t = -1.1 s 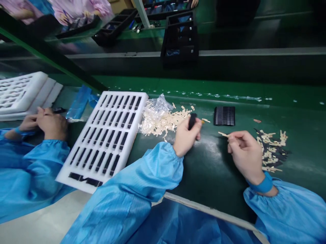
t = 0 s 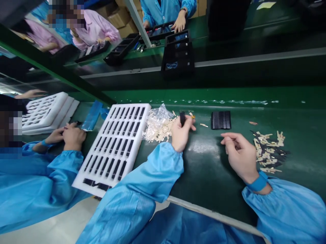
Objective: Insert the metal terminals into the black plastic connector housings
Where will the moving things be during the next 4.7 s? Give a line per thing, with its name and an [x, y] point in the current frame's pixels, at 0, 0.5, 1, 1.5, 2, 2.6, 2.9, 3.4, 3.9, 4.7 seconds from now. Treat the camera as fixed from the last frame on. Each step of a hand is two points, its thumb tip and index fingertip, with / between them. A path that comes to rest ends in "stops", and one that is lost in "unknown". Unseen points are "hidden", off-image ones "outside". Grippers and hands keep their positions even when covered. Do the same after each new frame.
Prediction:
black plastic connector housing: [182, 119] [209, 147] [212, 139] [216, 140] [216, 140] [216, 140] [216, 140] [216, 141] [216, 141] [213, 140]
thin terminal strip with beige backing: [211, 140] [216, 141] [220, 139] [222, 140] [222, 140] hidden hidden hidden hidden hidden
left hand: [193, 118]/[193, 120] [210, 143]/[207, 138] [216, 141]/[216, 141] [219, 147]/[221, 144] [220, 147]/[221, 144] [219, 147]/[221, 144] [219, 147]/[221, 144] [218, 148]/[221, 144] [220, 146]/[217, 145] [219, 143]/[214, 145]
right hand: [226, 137]/[222, 136] [217, 140]/[217, 148] [217, 141]/[221, 142] [218, 142]/[221, 144] [217, 143]/[221, 144] [218, 143]/[222, 144] [218, 143]/[222, 144] [218, 144]/[222, 145] [218, 145]/[222, 147] [229, 140]/[237, 130]

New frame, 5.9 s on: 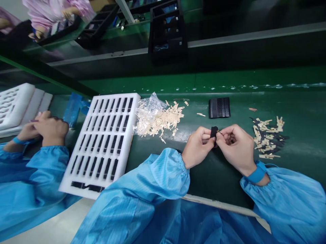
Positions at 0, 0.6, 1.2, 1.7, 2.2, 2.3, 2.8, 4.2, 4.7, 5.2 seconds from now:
black plastic connector housing: [214, 133] [212, 133] [215, 131] [216, 132] [216, 135] [216, 134] [219, 135] [233, 144] [226, 136] [212, 139]
left hand: [218, 138]/[214, 136] [211, 137]/[214, 132] [220, 137]/[216, 133] [219, 138]/[218, 135] [216, 137]/[213, 139] [215, 135]/[213, 137] [216, 136]/[213, 138] [216, 144]/[214, 144] [217, 138]/[211, 138] [216, 134]/[213, 137]
right hand: [219, 134]/[221, 137] [218, 134]/[221, 136] [219, 131]/[223, 131] [220, 131]/[223, 132] [218, 135]/[219, 133] [221, 133]/[220, 131] [227, 127]/[227, 131] [226, 129]/[217, 141] [214, 137]/[211, 133] [216, 134]/[219, 136]

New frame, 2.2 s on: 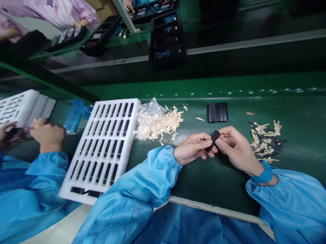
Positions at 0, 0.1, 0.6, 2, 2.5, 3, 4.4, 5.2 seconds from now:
black plastic connector housing: [213, 140] [214, 139] [220, 140] [252, 150] [236, 143] [206, 146] [253, 89] [253, 89]
black plastic connector housing: hidden hidden hidden hidden hidden hidden [214, 136] [202, 129]
left hand: [215, 142]/[212, 143] [214, 140]/[212, 141] [215, 141]/[212, 142] [214, 148]/[213, 148] [215, 142]/[210, 143] [215, 139]/[213, 141] [213, 142]/[206, 137] [210, 132]/[211, 127]
right hand: [217, 140]/[217, 137] [220, 138]/[218, 135] [225, 132]/[226, 135] [224, 133]/[216, 146] [213, 142]/[210, 137] [214, 139]/[218, 140] [252, 120]/[253, 121] [232, 128]/[226, 131]

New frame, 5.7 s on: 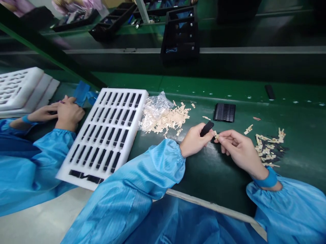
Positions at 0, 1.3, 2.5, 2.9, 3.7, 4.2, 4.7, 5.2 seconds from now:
black plastic connector housing: [206, 129] [207, 132] [188, 115] [212, 142] [216, 133] stops
thin terminal strip with beige backing: [215, 135] [217, 138] hidden [219, 136] [223, 134] [223, 134] [223, 134] hidden
left hand: [216, 133]/[211, 136] [214, 136]/[211, 136] [201, 117]/[198, 118] [213, 140]/[212, 137] [221, 139]/[221, 132] [221, 141]/[223, 133] stops
right hand: [218, 138]/[219, 138] [221, 138]/[222, 138] [230, 134]/[225, 138] [222, 136]/[219, 144] [220, 137]/[222, 138] stops

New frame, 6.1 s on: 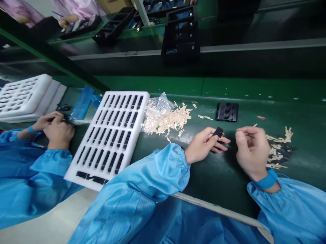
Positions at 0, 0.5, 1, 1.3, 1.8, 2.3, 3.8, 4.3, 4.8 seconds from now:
black plastic connector housing: [218, 134] [220, 135] [220, 136] [221, 136] [219, 138] [223, 137] [223, 142] stops
left hand: [224, 134]/[221, 136] [219, 139]/[224, 133] [220, 142]/[223, 137] [221, 141]/[223, 137] [219, 141]/[225, 136] [222, 142]/[223, 137] [225, 143]/[219, 143] stops
right hand: [237, 132]/[239, 131] [226, 137]/[227, 139] [226, 138]/[228, 141] [226, 138]/[228, 141] [226, 138]/[229, 141] [233, 135]/[236, 129] [226, 141]/[226, 140] [235, 134]/[237, 135] [236, 133]/[235, 137]

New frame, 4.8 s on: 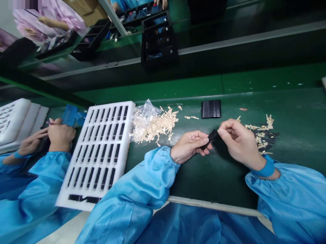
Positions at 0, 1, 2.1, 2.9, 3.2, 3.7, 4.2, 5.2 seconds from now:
black plastic connector housing: [209, 139] [210, 146] [209, 143] hidden hidden hidden hidden hidden
black plastic connector housing: hidden hidden hidden hidden [204, 128] [204, 129] [199, 143] [204, 144]
thin terminal strip with beige backing: [237, 122] [237, 122] [237, 122] [237, 122] [223, 133] [216, 130] [210, 133] [209, 133]
left hand: [212, 140]/[209, 141] [210, 146]/[208, 146] [213, 142]/[207, 142] [206, 117]/[204, 116] [204, 131]/[198, 130] [197, 126]/[205, 128] [205, 131]/[204, 137] [205, 134]/[208, 136]
right hand: [219, 129]/[220, 133] [215, 140]/[207, 146] [214, 132]/[209, 134] [238, 116]/[234, 116] [225, 135]/[225, 133] [217, 132]/[220, 132] [212, 131]/[213, 129] [210, 133]/[213, 128]

